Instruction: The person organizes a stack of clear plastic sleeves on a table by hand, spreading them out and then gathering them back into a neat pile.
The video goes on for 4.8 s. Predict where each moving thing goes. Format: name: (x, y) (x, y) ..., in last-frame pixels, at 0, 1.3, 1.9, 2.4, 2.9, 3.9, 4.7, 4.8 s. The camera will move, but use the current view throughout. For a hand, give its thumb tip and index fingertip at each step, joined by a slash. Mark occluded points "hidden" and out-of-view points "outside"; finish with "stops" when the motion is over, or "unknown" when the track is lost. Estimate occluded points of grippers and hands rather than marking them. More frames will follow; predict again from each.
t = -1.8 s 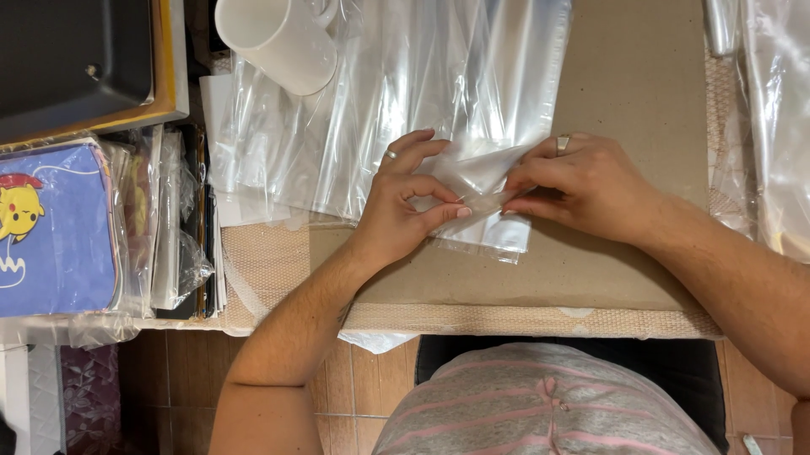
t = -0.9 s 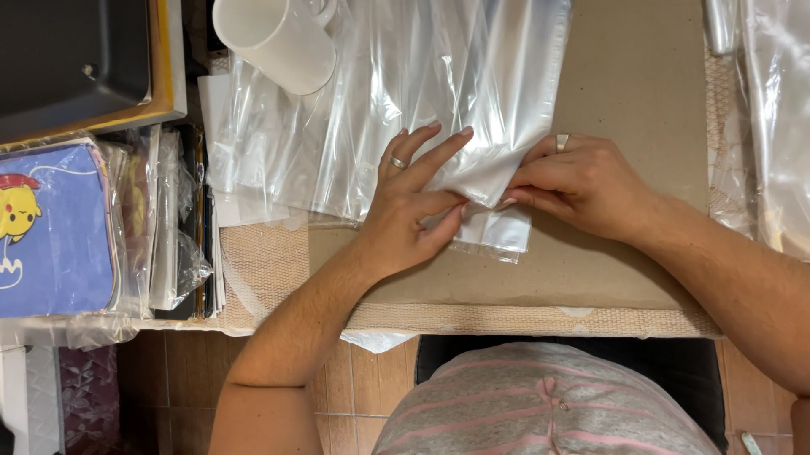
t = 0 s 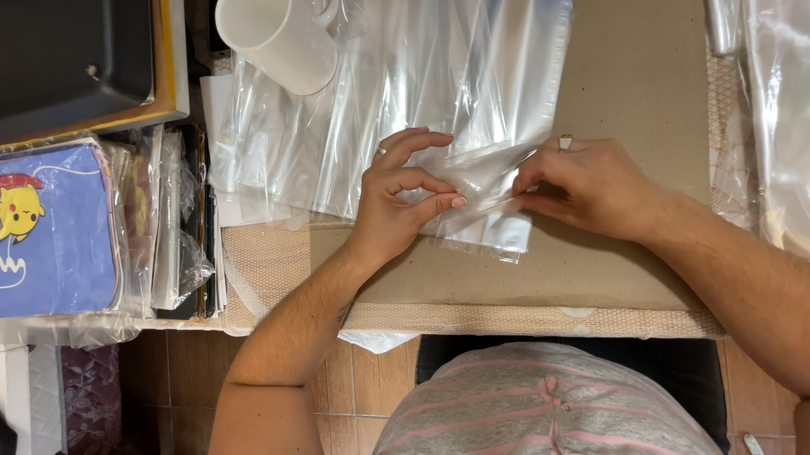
left hand: (466, 198)/(453, 193) (463, 194)/(454, 191) (446, 183)/(468, 192) (464, 195)/(471, 198) (465, 200)/(460, 193) (474, 214)/(481, 201) (462, 196)/(465, 194) (462, 197)/(465, 194)
right hand: (523, 197)/(527, 182) (508, 198)/(511, 178) (514, 191)/(509, 196) (517, 181)/(510, 187) (517, 197)/(524, 176) (516, 182)/(520, 180) (519, 188)/(517, 189) (521, 188)/(519, 190)

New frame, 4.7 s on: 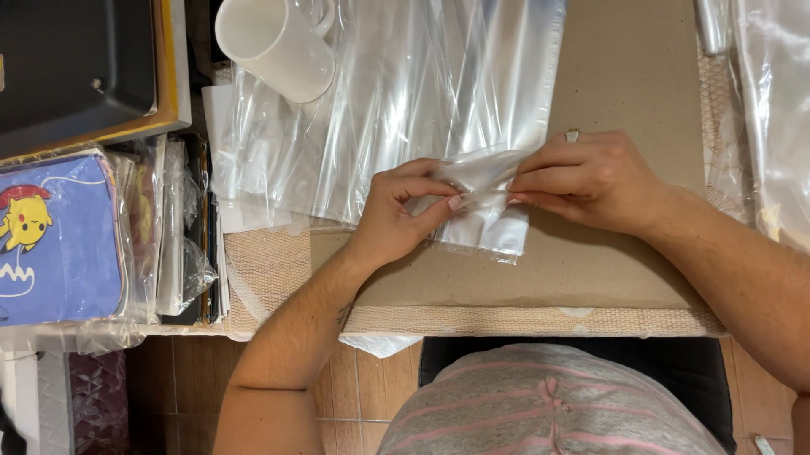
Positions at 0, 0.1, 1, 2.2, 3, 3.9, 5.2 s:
left hand: (459, 199)/(461, 197) (459, 200)/(461, 197) (468, 205)/(463, 201) (449, 214)/(475, 219) (457, 200)/(476, 184) (449, 200)/(452, 200) (452, 193)/(453, 189)
right hand: (515, 190)/(513, 191) (516, 191)/(514, 192) (508, 210)/(500, 210) (509, 178)/(503, 169) (519, 247)/(499, 210) (524, 221)/(518, 205) (510, 224)/(507, 211)

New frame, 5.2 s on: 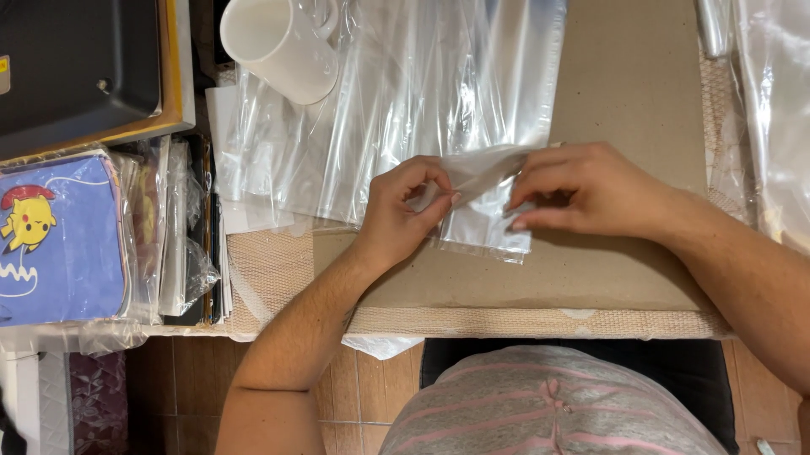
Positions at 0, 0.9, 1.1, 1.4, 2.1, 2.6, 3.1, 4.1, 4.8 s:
left hand: (455, 194)/(456, 190) (463, 205)/(470, 199) (461, 204)/(460, 199) (451, 194)/(451, 194) (466, 204)/(471, 201) (460, 193)/(450, 197) (469, 216)/(475, 196) (441, 198)/(459, 198) (464, 209)/(461, 201)
right hand: (513, 225)/(510, 212) (505, 189)/(506, 191) (520, 185)/(528, 184) (523, 244)/(502, 207) (503, 193)/(503, 190) (525, 253)/(497, 220) (505, 202)/(504, 198) (510, 235)/(502, 217) (525, 216)/(519, 206)

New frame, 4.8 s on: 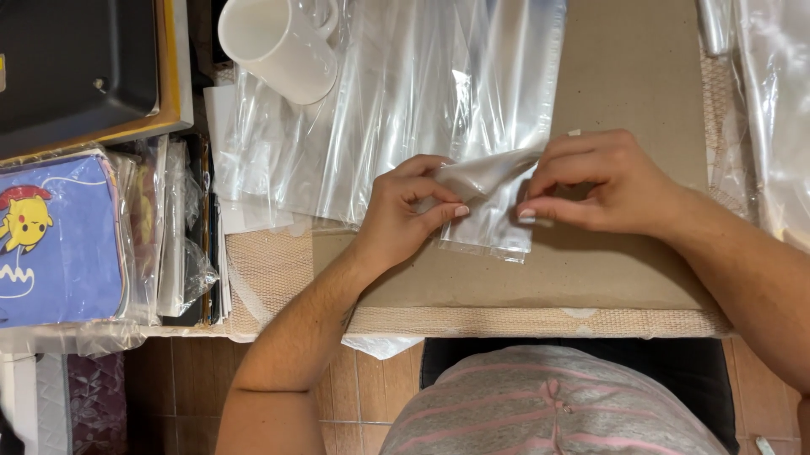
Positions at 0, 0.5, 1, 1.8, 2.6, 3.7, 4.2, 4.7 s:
left hand: (464, 209)/(461, 200) (452, 201)/(465, 195) (466, 209)/(471, 204) (470, 216)/(474, 199) (446, 196)/(445, 195) (450, 194)/(447, 193) (460, 206)/(468, 186) (416, 165)/(417, 145)
right hand: (525, 215)/(519, 205) (506, 220)/(504, 205) (518, 185)/(526, 183) (501, 206)/(502, 202) (524, 250)/(499, 211) (527, 243)/(504, 208) (510, 208)/(504, 203) (515, 236)/(507, 224)

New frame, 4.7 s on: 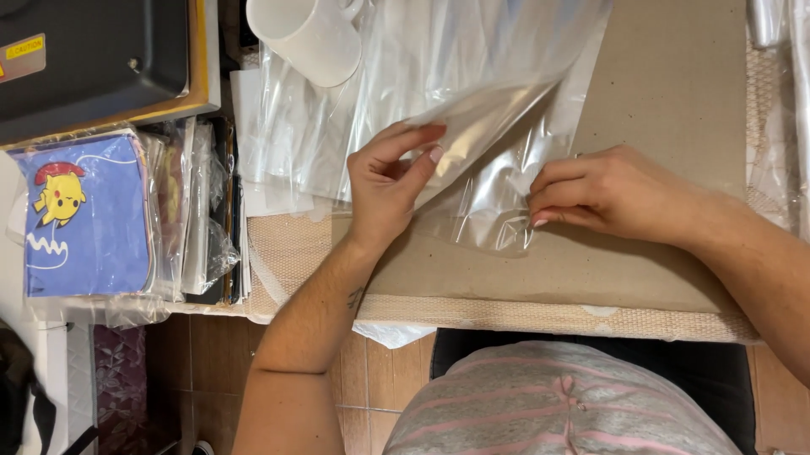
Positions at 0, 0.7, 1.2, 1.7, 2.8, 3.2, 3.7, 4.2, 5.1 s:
stack of clear plastic sleeves: (430, 76) (409, 65) (383, 57) (421, 83) (471, 77) (501, 72) (473, 43) (460, 50) (443, 52)
single clear plastic sleeve: (500, 183) (437, 188) (447, 142) (510, 159) (535, 179) (525, 190) (546, 150) (524, 148) (528, 148)
left hand: (440, 151)/(442, 131) (414, 131)/(406, 110) (364, 116)/(342, 91) (359, 134)/(340, 115) (517, 186)/(537, 193) (497, 161)/(501, 153) (442, 143)/(447, 134) (424, 143)/(421, 132) (414, 156)/(408, 143)
right hand: (537, 227)/(529, 216) (473, 176)/(458, 173) (514, 171)/(497, 163) (612, 208)/(568, 205) (556, 115)/(559, 51) (572, 101)/(606, 31) (577, 73)/(589, 61) (571, 43)/(537, 62) outside/(585, 0)

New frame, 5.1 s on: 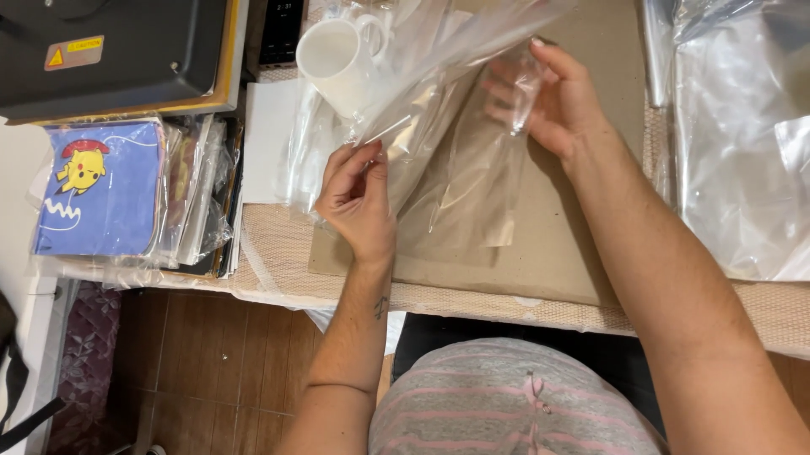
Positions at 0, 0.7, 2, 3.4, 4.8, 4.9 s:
stack of clear plastic sleeves: (405, 82) (416, 88) (453, 128) (456, 131) (464, 112) (464, 112)
single clear plastic sleeve: (475, 164) (509, 151) (588, 175) (555, 207) (631, 171) (631, 171)
left hand: (380, 156)/(374, 144) (409, 174)/(404, 166) (537, 238)/(546, 225) (540, 110)/(544, 60) (626, 89)/(639, 70) (678, 101)/(690, 56)
right hand: (531, 43)/(518, 60) (564, 79)/(564, 57) (632, 31)/(623, 10) (569, 128)/(607, 87) outside (776, 212)/(796, 165)

